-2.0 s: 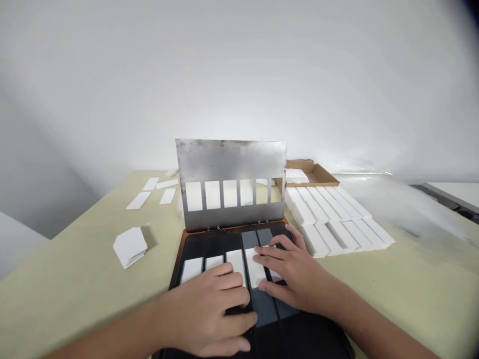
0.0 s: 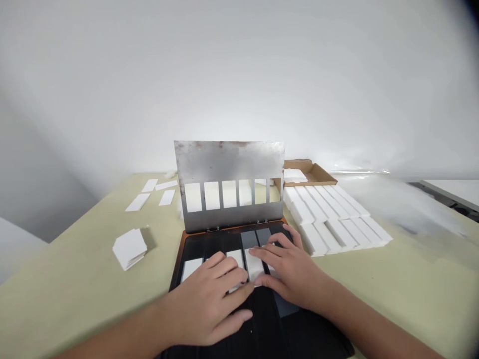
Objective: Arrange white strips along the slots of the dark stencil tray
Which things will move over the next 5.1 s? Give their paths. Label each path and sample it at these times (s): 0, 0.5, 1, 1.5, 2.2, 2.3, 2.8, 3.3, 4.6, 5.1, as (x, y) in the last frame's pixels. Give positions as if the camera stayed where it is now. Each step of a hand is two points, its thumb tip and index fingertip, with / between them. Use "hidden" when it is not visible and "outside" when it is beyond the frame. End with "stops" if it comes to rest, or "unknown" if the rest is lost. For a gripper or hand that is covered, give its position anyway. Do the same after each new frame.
left hand: (249, 313)/(257, 294) (249, 303)/(264, 291) (247, 295)/(258, 268) (252, 314)/(266, 293) (248, 315)/(262, 288) (249, 316)/(262, 287) (247, 306)/(258, 284) (246, 300)/(257, 281) (279, 319)/(285, 310) (280, 322)/(282, 306)
right hand: (255, 279)/(249, 254) (263, 265)/(250, 257) (253, 286)/(248, 258) (257, 262)/(249, 257) (255, 261)/(252, 251) (257, 259)/(250, 253) (259, 260)/(252, 264) (260, 264)/(251, 265) (285, 276)/(269, 243) (284, 277)/(268, 243)

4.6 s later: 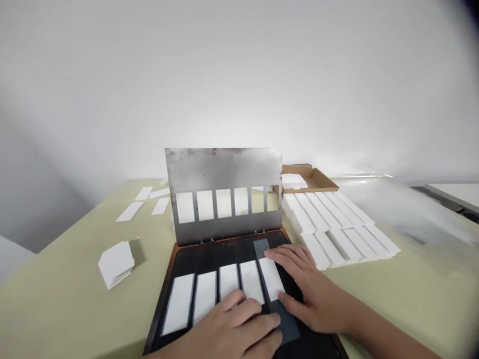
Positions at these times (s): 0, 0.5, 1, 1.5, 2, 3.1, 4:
left hand: (276, 352)/(284, 339) (278, 354)/(281, 333) outside/(283, 332) outside/(285, 334) outside/(284, 335) outside/(285, 335) outside/(288, 347)
right hand: (285, 296)/(266, 258) (283, 297)/(266, 258) (286, 293)/(269, 254) (283, 297)/(267, 259) (283, 297)/(267, 261) (282, 298)/(268, 271) (282, 300)/(266, 272)

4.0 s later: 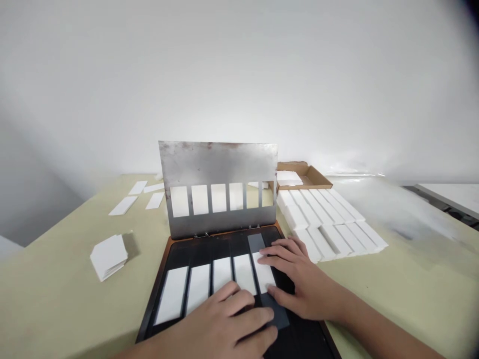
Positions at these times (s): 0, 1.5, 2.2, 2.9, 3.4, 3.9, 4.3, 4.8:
left hand: (269, 355)/(277, 334) (268, 353)/(278, 341) (269, 352)/(278, 339) (267, 357)/(277, 344) (267, 357)/(278, 345) (269, 357)/(277, 343) (271, 356)/(274, 335) (259, 323)/(272, 303)
right hand: (273, 291)/(259, 265) (275, 289)/(258, 263) (275, 289)/(258, 257) (277, 284)/(262, 247) (277, 283)/(262, 249) (273, 288)/(258, 262) (270, 298)/(258, 261) (269, 286)/(258, 256)

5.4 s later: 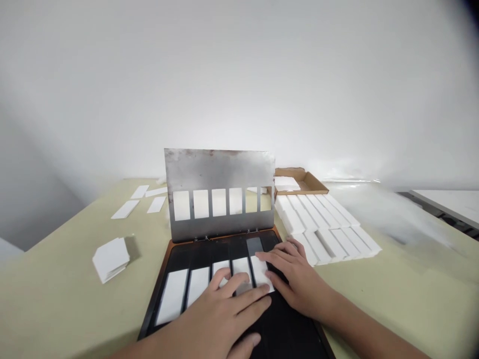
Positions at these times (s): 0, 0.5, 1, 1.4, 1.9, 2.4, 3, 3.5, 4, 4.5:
left hand: (255, 330)/(274, 302) (246, 322)/(271, 290) (246, 320)/(266, 287) (246, 317)/(264, 287) (251, 334)/(275, 296) (250, 333)/(269, 290) (250, 328)/(265, 292) (248, 322)/(268, 287) stops
right hand: (271, 273)/(255, 257) (274, 283)/(255, 264) (263, 304)/(254, 267) (261, 281)/(256, 266) (263, 268)/(254, 259) (262, 269)/(257, 260) (264, 272)/(258, 276) (264, 276)/(257, 277) (268, 273)/(271, 286) (273, 272)/(274, 289)

